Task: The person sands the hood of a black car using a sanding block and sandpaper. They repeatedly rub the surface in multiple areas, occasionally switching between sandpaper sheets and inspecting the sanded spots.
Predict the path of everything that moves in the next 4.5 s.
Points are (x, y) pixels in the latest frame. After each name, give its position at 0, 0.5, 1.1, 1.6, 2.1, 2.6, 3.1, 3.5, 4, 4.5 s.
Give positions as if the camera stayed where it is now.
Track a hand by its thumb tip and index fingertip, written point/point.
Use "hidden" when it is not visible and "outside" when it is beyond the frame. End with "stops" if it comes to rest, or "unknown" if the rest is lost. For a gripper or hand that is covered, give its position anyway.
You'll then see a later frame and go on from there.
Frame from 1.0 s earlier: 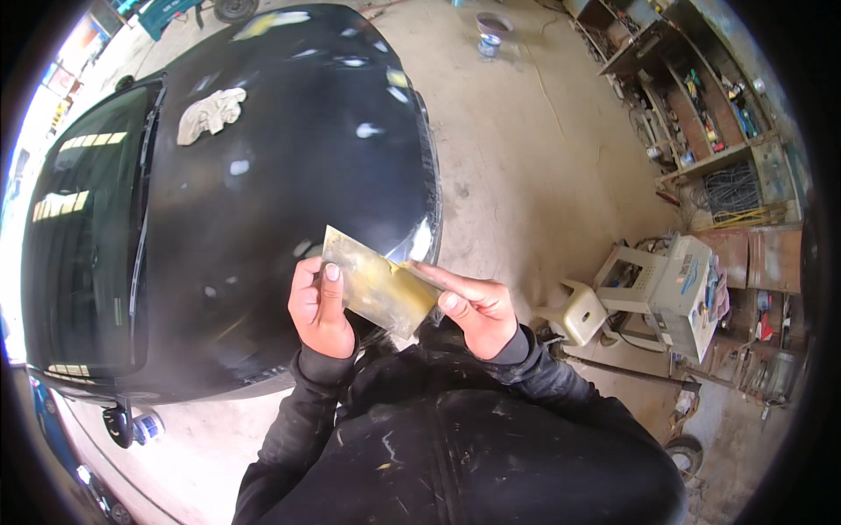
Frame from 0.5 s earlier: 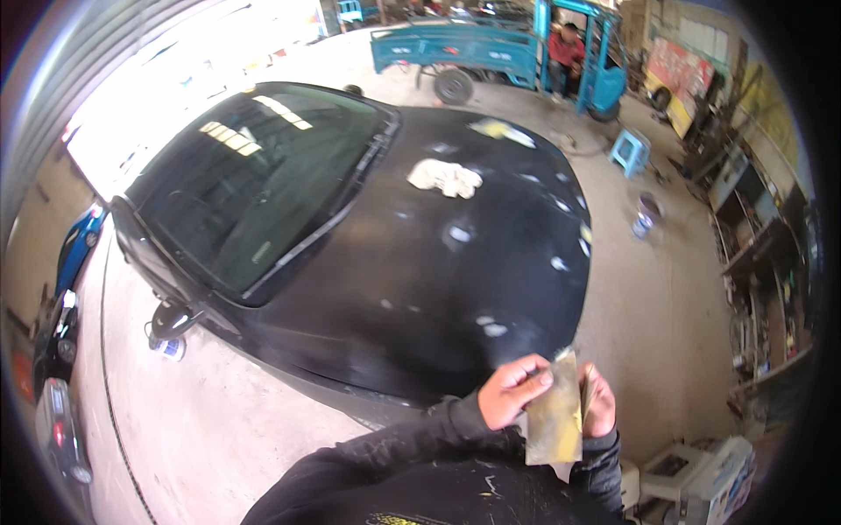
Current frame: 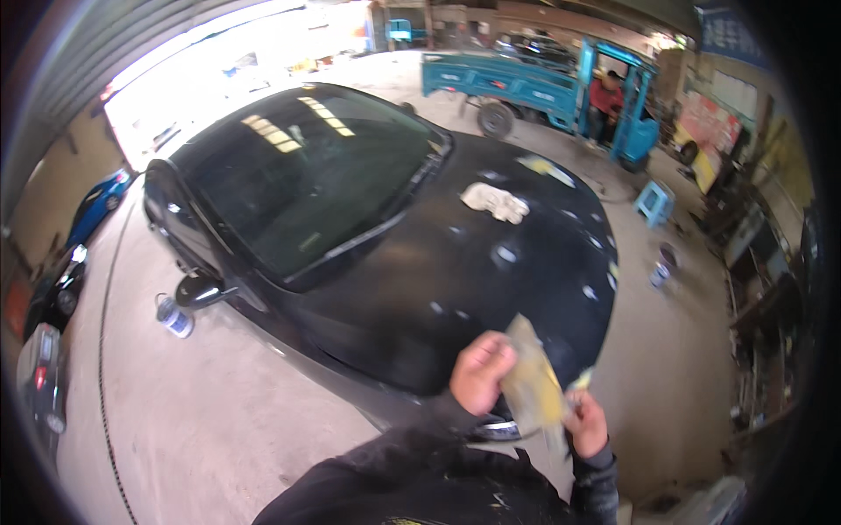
metal putty spreader with yellow filler smears: (530, 379) (501, 440) (430, 496) (307, 459) (275, 422) (305, 375) (334, 381) (351, 339) stops
metal putty spreader with dark stains: (566, 416) (553, 479) (492, 519) (341, 453) (297, 422) (348, 418) (381, 382) (435, 407) (423, 359) (426, 355)
left hand: (510, 348)/(516, 348) (460, 445)/(461, 429) (379, 509)/(370, 486) (288, 461)/(291, 451) (253, 400)/(261, 396) (274, 371)/(275, 362) (320, 373)/(322, 364) (347, 319)/(346, 324) (355, 317)/(355, 322) (351, 316)/(352, 320)
right hand: (566, 406)/(565, 398) (579, 467)/(580, 465) (521, 512)/(524, 508) (360, 454)/(368, 455) (301, 449)/(304, 433) (363, 418)/(367, 415) (411, 384)/(409, 385) (445, 409)/(460, 398) (412, 370)/(407, 347) (415, 364)/(410, 344)

